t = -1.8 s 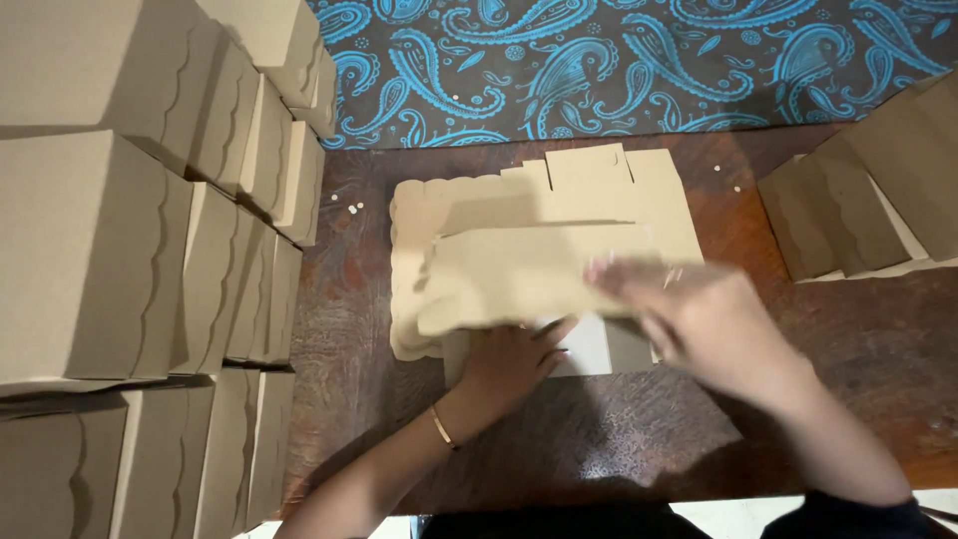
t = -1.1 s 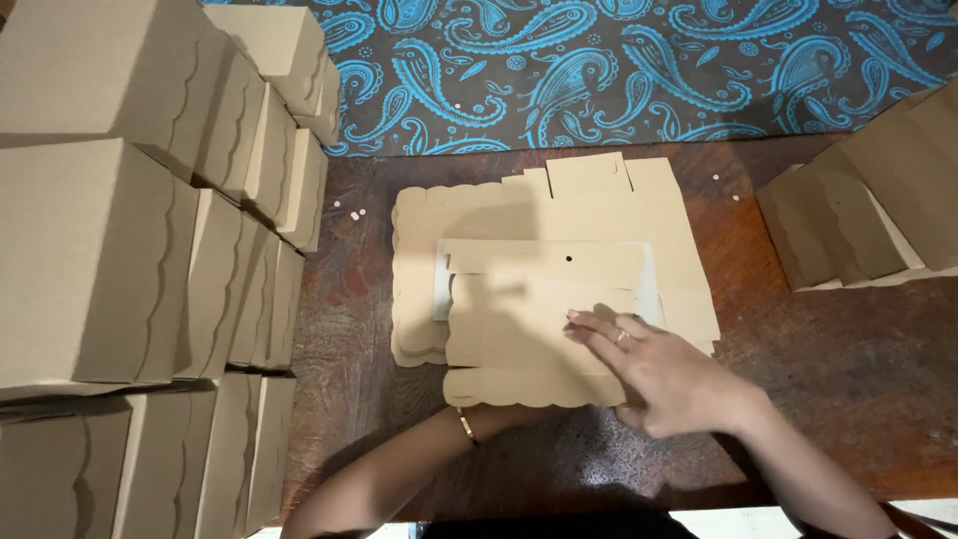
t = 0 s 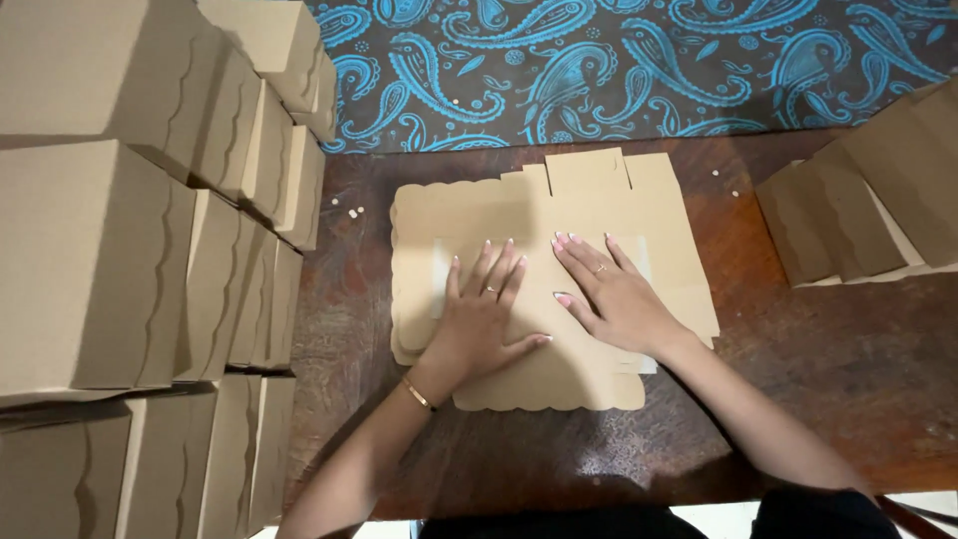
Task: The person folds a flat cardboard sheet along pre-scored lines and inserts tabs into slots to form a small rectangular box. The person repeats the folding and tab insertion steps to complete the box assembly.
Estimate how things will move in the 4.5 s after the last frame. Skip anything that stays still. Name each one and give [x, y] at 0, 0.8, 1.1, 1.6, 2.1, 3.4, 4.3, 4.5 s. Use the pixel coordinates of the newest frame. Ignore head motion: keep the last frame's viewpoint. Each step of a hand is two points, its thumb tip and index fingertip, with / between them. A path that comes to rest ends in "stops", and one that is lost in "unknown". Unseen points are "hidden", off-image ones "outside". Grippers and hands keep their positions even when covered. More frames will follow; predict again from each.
scalloped cardboard box blank: [545, 320] [546, 324] [546, 323] [545, 306] [549, 284] [550, 237] [537, 239] [540, 237]
left hand: [546, 345]/[523, 263] [523, 328]/[510, 249] [522, 324]/[508, 251] [485, 279]/[491, 238] [567, 408]/[552, 365] [503, 341]/[506, 325] [546, 366]/[550, 302] [553, 378]/[548, 305]
right hand: [558, 301]/[555, 255] [560, 305]/[555, 257] [544, 364]/[534, 286] [525, 396]/[512, 334] [577, 276]/[581, 259] [599, 350]/[600, 325] [561, 353]/[554, 308] [552, 372]/[550, 304]

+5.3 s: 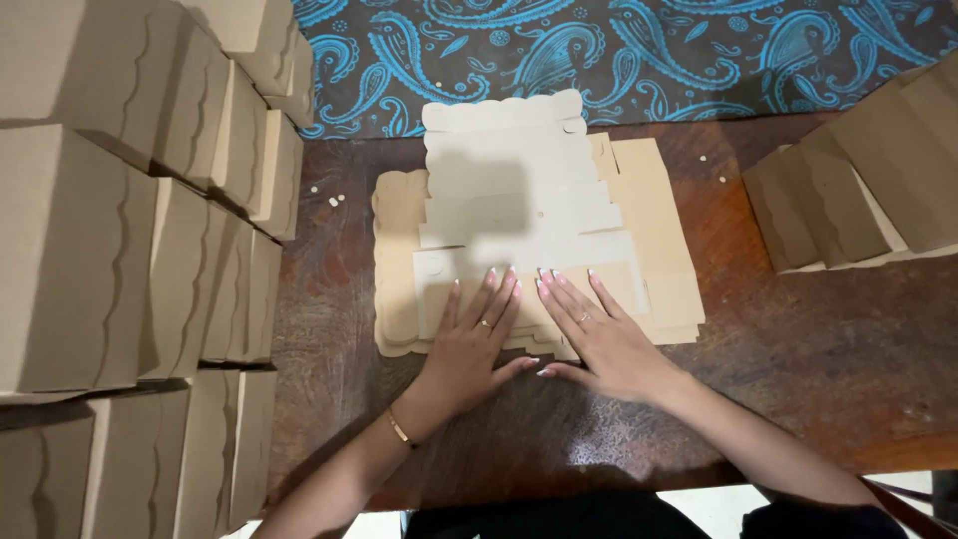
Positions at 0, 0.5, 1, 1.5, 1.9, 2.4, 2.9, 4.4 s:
scalloped cardboard box blank: [521, 225] [517, 222] [523, 198] [525, 143] [517, 129] [503, 119] [510, 118] [500, 130]
left hand: [538, 364]/[521, 291] [516, 363]/[500, 298] [460, 303]/[462, 267] [543, 217]/[525, 216] [522, 180]/[511, 193] [525, 192]/[516, 215] [529, 192]/[526, 210] [523, 194]/[528, 192]
right hand: [537, 377]/[535, 293] [558, 385]/[563, 312] [607, 313]/[618, 284] [595, 197]/[597, 198] [577, 165]/[577, 188] [559, 187]/[564, 193] [562, 192]/[571, 206] [544, 201]/[553, 206]

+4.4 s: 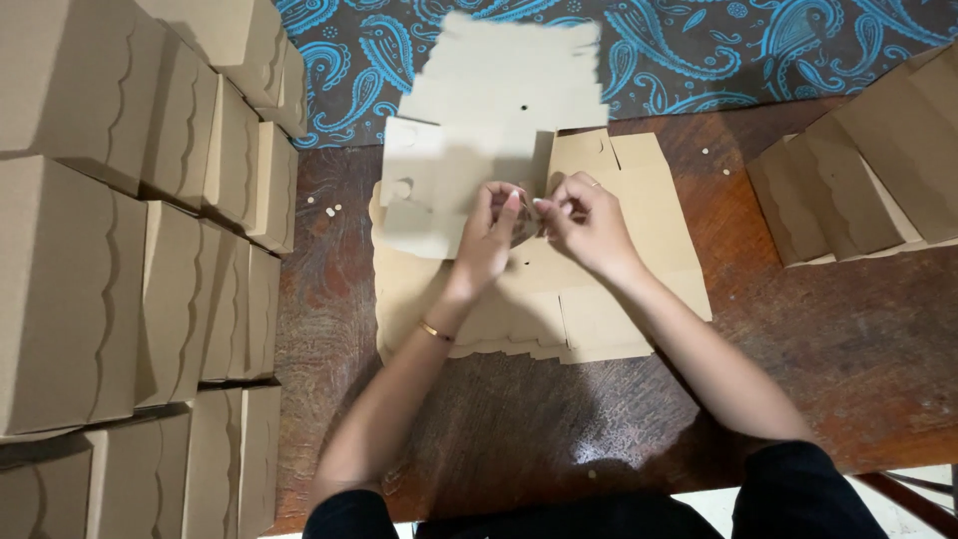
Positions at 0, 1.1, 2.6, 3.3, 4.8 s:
scalloped cardboard box blank: [494, 135] [480, 138] [530, 119] [556, 120] [558, 121]
left hand: [519, 199]/[525, 196] [517, 210]/[520, 200] [460, 167]/[453, 165] [528, 197]/[492, 158] [526, 207]/[493, 170]
right hand: [541, 205]/[551, 210] [532, 207]/[531, 214] [574, 176]/[593, 168] [548, 197]/[552, 206] [543, 202]/[542, 207]

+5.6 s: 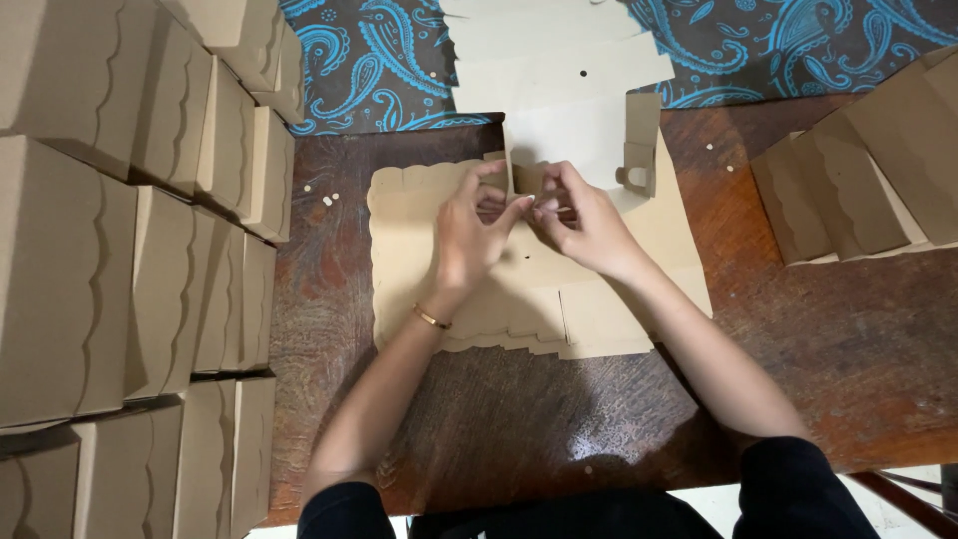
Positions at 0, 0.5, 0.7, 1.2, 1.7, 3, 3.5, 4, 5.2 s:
scalloped cardboard box blank: [569, 111] [575, 115] [575, 115] [559, 116] [565, 116] [568, 118] [573, 126] [574, 133] [549, 147]
left hand: [528, 201]/[502, 167] [529, 197]/[506, 168] [530, 201]/[508, 168] [545, 203]/[496, 167] [540, 202]/[504, 213] [526, 214]/[504, 225] [511, 215]/[493, 248] [513, 210]/[500, 246] [527, 213]/[518, 210]
right hand: [537, 218]/[538, 189] [535, 213]/[539, 205] [536, 209]/[539, 207] [545, 207]/[535, 196] [536, 220]/[532, 211] [532, 219]/[523, 202] [682, 111]/[683, 89] [629, 137]/[710, 68] [610, 156]/[622, 120]

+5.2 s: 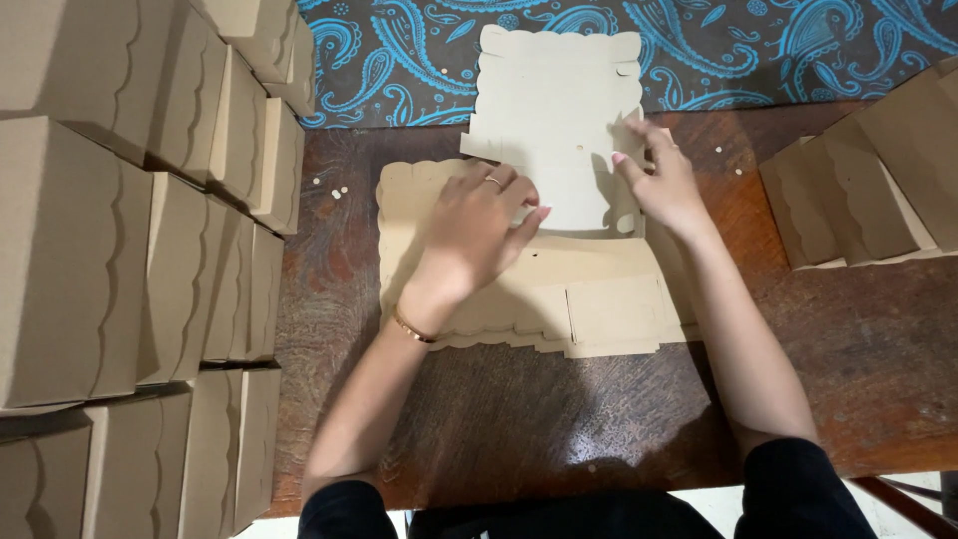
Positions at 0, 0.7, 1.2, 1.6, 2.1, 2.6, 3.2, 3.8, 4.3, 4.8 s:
scalloped cardboard box blank: [560, 147] [448, 185] [437, 224] [456, 217] [458, 215] [450, 185] [452, 184] [452, 186] [458, 177] [455, 184]
left hand: [538, 211]/[529, 208] [490, 146]/[500, 187] [477, 185]/[479, 201] [481, 173]/[474, 188] [526, 204]/[507, 231] [515, 195]/[514, 197] [510, 198]/[515, 201] [507, 198]/[512, 204] [508, 183]/[510, 189] [514, 200]/[515, 199]
right hand: [620, 158]/[633, 122] [528, 244]/[509, 194] [525, 261]/[488, 248] [550, 220]/[563, 225] [548, 198]/[539, 206] [546, 197]/[542, 209] [545, 202]/[544, 213] [543, 205]/[540, 213] [538, 202]/[537, 212] [544, 207]/[543, 215]

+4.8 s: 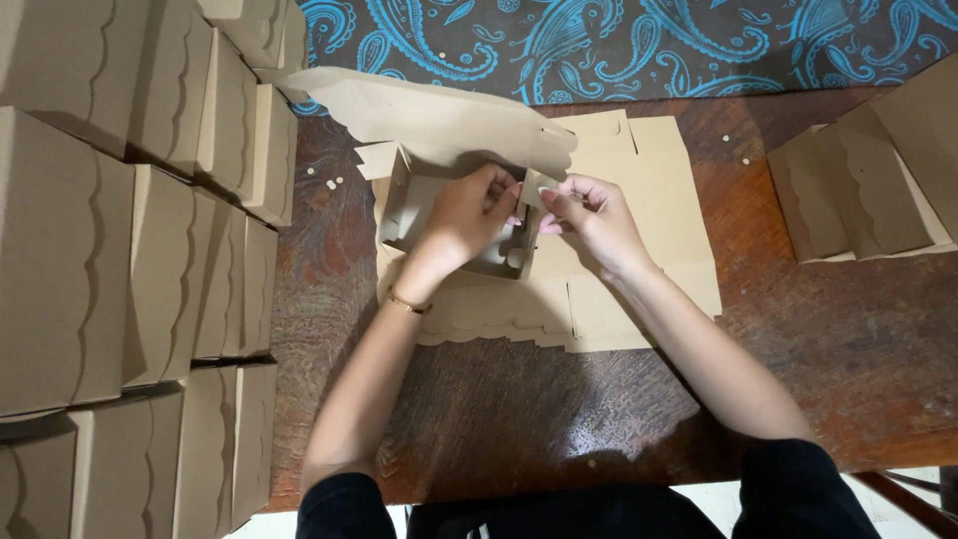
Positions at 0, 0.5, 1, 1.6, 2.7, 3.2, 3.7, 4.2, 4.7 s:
scalloped cardboard box blank: [452, 174] [457, 196] [453, 209] [468, 208] [470, 237] [472, 246] [474, 247] [542, 159] [566, 159]
left hand: [514, 190]/[514, 189] [518, 201]/[518, 202] [508, 205]/[502, 196] [508, 215]/[496, 189] [503, 229]/[545, 167] [517, 227]/[546, 215] [523, 218]/[543, 219] [504, 181]/[492, 154] [485, 165]/[457, 213]
right hand: [544, 197]/[543, 206] [540, 204]/[536, 200] [544, 213]/[537, 205] [547, 195]/[558, 201] [548, 244]/[554, 220] [570, 251]/[575, 242] [569, 249]/[571, 243] [602, 187]/[609, 200] [591, 175]/[603, 157]

